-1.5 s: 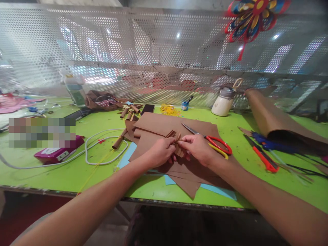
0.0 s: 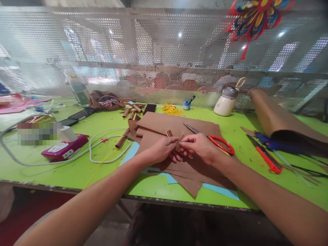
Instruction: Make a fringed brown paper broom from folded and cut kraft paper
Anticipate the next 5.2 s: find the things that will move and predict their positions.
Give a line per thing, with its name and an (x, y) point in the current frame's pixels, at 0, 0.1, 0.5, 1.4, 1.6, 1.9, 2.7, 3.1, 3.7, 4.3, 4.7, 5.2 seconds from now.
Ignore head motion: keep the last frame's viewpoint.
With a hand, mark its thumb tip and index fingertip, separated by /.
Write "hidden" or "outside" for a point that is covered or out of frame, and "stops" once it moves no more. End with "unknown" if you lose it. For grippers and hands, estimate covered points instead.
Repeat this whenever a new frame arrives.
small folded brown paper fan: (179, 141) (179, 142) (179, 142) (179, 139) (180, 139) (182, 137) (178, 137) (170, 125) (169, 125) (183, 129) (187, 128) (186, 129)
left hand: (183, 145)/(186, 148) (183, 145)/(187, 149) (183, 146)/(187, 151) (182, 145)/(188, 148) (182, 146)/(189, 147) (184, 142)/(187, 148) (179, 141)/(177, 145) (171, 131)/(170, 135) (171, 132)/(171, 137) (182, 140)/(181, 145) stops
right hand: (179, 144)/(181, 149) (178, 144)/(181, 148) (177, 141)/(182, 145) (181, 142)/(181, 145) (179, 140)/(182, 144) (180, 139)/(183, 145) (187, 127)/(188, 134) (185, 151)/(190, 150) (184, 136)/(186, 136) (180, 137)/(179, 138) (183, 136)/(184, 139) (182, 136)/(183, 140)

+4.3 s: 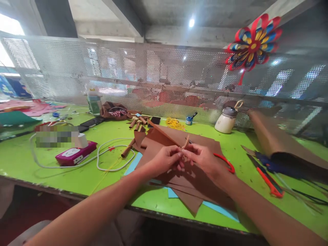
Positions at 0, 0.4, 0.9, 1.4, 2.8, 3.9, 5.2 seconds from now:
small folded brown paper fan: (186, 143) (190, 143) (189, 144) (181, 152) (181, 153) (185, 145) (181, 147)
right hand: (184, 151)/(182, 151) (186, 150)/(187, 153) (185, 150)/(186, 153) (185, 155)/(182, 156) (184, 157)/(180, 157) (191, 148)/(184, 143) (190, 147)/(188, 148)

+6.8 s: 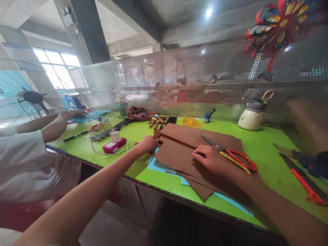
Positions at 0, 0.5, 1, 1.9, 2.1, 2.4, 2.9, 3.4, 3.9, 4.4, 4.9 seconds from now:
accordion-pleated brown paper piece: hidden hidden hidden (194, 150) (193, 150) (191, 152) (194, 154) (194, 150) (197, 147) (195, 145) (197, 144)
right hand: (194, 154)/(193, 157) (196, 151)/(196, 154) (203, 151)/(208, 153) (202, 151)/(205, 154) (202, 152)/(204, 156) (198, 154)/(200, 156) (199, 157)/(200, 159) (197, 149)/(200, 150) (197, 147)/(198, 144) (198, 145)/(197, 141) (198, 145)/(198, 138)

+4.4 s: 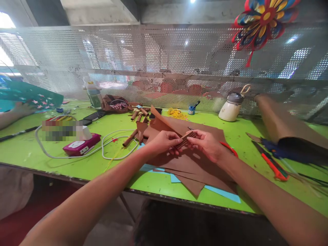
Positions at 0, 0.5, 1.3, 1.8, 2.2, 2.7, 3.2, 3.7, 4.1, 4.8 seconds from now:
accordion-pleated brown paper piece: (184, 140) (186, 139) (184, 142) (185, 142) (185, 142) (185, 142) (185, 142) (184, 140) (180, 137) (183, 133)
left hand: (184, 141)/(183, 145) (187, 143)/(183, 147) (156, 128)/(153, 129) (139, 138)/(139, 140) (142, 133)/(143, 134) (171, 121)/(170, 122) (184, 144)/(183, 144) (183, 135)/(179, 138) (180, 130)/(176, 134) (179, 130)/(177, 133)
right hand: (188, 140)/(186, 136) (188, 141)/(187, 133) (188, 142)/(187, 137) (188, 143)/(188, 137) (187, 143)/(187, 137) (188, 142)/(187, 136) (186, 142)/(184, 135) (186, 142)/(185, 133) (185, 143)/(185, 135) (188, 138)/(188, 129)

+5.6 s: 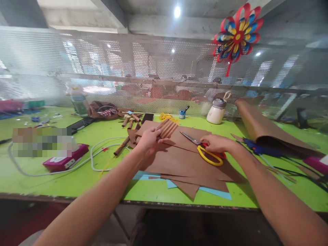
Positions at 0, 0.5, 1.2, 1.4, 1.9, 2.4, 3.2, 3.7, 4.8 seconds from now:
accordion-pleated brown paper piece: (168, 129) (161, 125) (163, 125) (166, 124) (165, 123) (165, 122) (164, 122) (163, 122) (170, 125)
scissors with red and yellow handles: (200, 146) (199, 145) (188, 145) (186, 144) (183, 145) (183, 144) (184, 144) (184, 144) (187, 143)
left hand: (163, 131)/(163, 131) (156, 127)/(155, 129) (158, 128)/(158, 128) (161, 128)/(160, 129) (161, 127)/(159, 128) (162, 126)/(160, 129) (162, 125)/(159, 128) (161, 125)/(159, 129) (167, 128)/(165, 131)
right hand: (207, 150)/(203, 147) (205, 150)/(199, 144) (184, 151)/(181, 142) (179, 147)/(179, 144) (177, 147)/(178, 145) (178, 148)/(178, 144) (177, 146)/(177, 146) (179, 145)/(178, 148) (180, 145)/(180, 148)

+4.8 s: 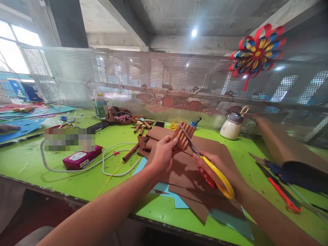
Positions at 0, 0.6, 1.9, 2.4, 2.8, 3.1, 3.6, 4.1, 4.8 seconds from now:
left hand: (180, 139)/(177, 141) (179, 139)/(177, 142) (181, 140)/(179, 143) (181, 139)/(179, 143) (180, 139)/(179, 144) (180, 139)/(179, 144) (180, 139)/(179, 144) (182, 141)/(179, 145) (184, 145)/(180, 149)

